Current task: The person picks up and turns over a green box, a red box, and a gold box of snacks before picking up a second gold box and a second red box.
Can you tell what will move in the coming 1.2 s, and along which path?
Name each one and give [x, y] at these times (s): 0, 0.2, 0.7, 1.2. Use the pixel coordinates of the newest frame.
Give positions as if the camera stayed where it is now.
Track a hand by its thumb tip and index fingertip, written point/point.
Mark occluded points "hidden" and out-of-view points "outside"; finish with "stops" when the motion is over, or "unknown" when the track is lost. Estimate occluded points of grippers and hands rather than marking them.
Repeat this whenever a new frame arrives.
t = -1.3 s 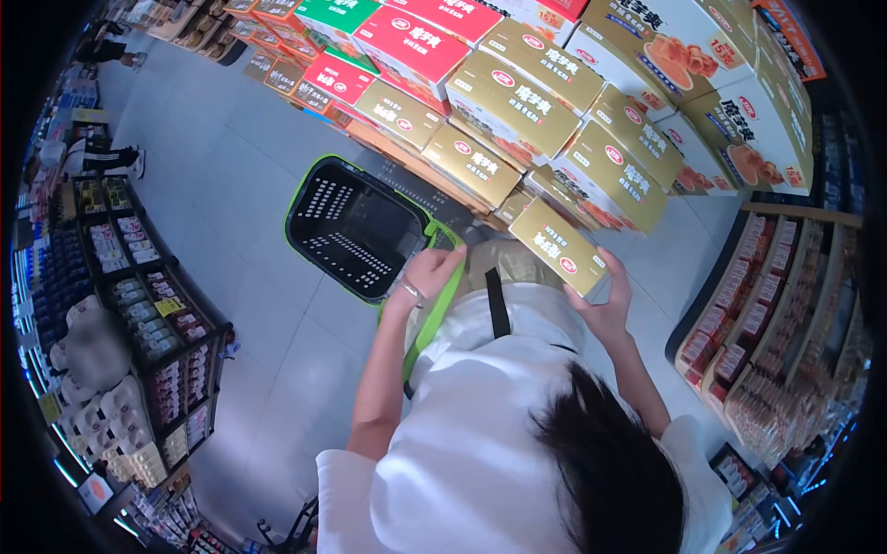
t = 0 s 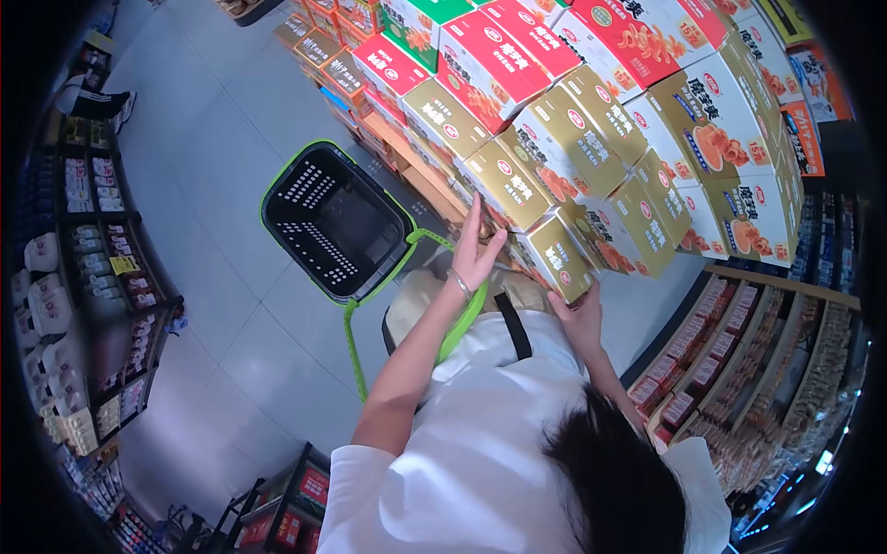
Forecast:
left hand: [501, 233]/[473, 193] [502, 232]/[471, 191] [499, 234]/[474, 195] [501, 244]/[487, 211]
right hand: [550, 296]/[583, 272] [549, 290]/[575, 267] [553, 283]/[575, 265] [551, 284]/[559, 270]

